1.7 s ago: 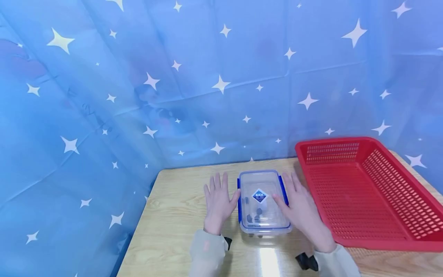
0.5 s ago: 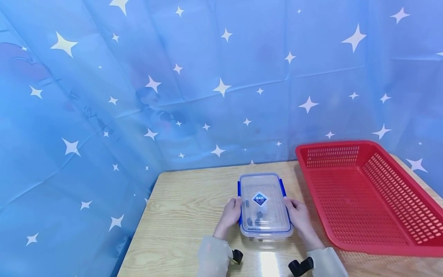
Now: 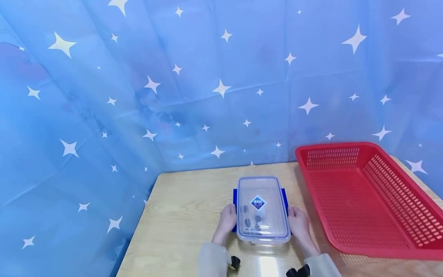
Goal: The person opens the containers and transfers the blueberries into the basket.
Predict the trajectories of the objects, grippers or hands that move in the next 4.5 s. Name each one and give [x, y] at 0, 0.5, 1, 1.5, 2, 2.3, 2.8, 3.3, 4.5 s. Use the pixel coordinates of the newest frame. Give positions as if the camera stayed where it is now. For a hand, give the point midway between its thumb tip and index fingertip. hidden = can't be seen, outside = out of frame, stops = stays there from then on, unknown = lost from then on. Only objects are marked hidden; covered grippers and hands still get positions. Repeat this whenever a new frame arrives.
clear lid with blue rim and label: [261, 208] [262, 207] [261, 207] [262, 206] [261, 203] [258, 201] [237, 204] [215, 213] [197, 242]
left hand: [242, 207] [244, 212] [243, 206] [246, 206] [246, 204] [242, 202] [221, 205] [199, 215] [184, 241]
right hand: [295, 210] [293, 209] [292, 205] [287, 207] [287, 204] [284, 202] [262, 207] [239, 218] [220, 257]

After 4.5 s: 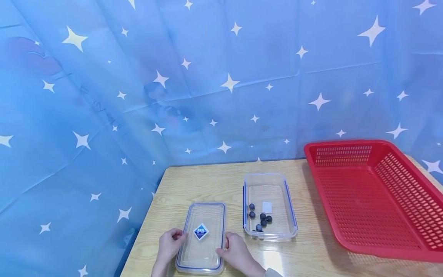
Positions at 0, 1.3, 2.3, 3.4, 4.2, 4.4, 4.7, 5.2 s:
blueberry: [269, 219] [269, 219] hidden [268, 217] [265, 207] [266, 199] [273, 188] [297, 168]
left hand: [191, 234] [208, 212] [247, 202] [253, 205] stops
right hand: [226, 250] [238, 223] [265, 209] [275, 218] [269, 209] [270, 201] [277, 189] [301, 167]

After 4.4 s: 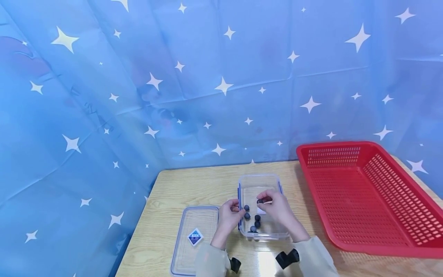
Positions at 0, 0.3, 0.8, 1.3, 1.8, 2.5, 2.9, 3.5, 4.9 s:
blueberry: [260, 201] [267, 189] [291, 169] [325, 151] [341, 145] [334, 154] [334, 164] [329, 214] [329, 214]
right hand: [264, 202] [271, 190] [295, 169] [331, 151] [344, 141] [341, 153] [341, 162] [342, 165] [275, 170]

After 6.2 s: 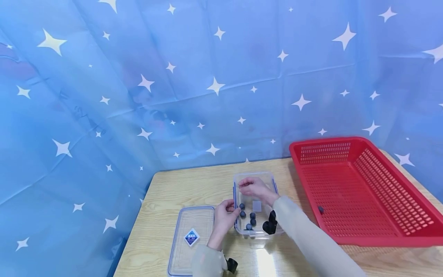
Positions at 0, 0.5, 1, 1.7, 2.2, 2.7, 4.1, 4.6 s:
blueberry: [242, 206] [242, 206] [242, 206] [242, 206] [243, 207] [242, 209] [240, 201] [240, 187]
right hand: [245, 188] [245, 192] [247, 200] [248, 206] [247, 207] [247, 209] [246, 201] [245, 186]

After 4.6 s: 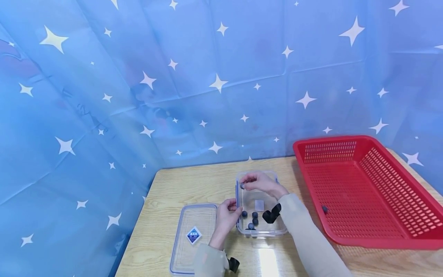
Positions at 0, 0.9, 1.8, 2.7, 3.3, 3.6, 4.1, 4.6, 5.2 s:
blueberry: [243, 186] [261, 161] [318, 147] [335, 153] [342, 163] [344, 165] [308, 167] stops
right hand: [247, 185] [267, 160] [324, 147] [342, 154] [349, 163] [352, 165] [352, 164] [345, 153] [314, 151]

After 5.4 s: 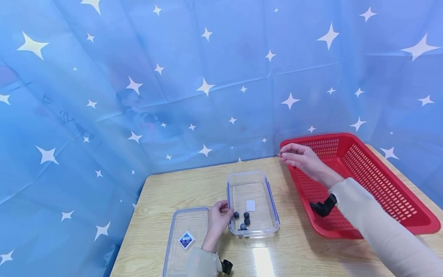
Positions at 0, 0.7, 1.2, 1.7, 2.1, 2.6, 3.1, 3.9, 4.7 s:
blueberry: [246, 215] [246, 215] [246, 215] [246, 215] [246, 215] [246, 215] [245, 215] [243, 214] [238, 204]
right hand: [287, 154] [256, 174] [245, 189] [249, 197] [251, 203] [251, 213] [252, 217] [250, 217] [244, 207]

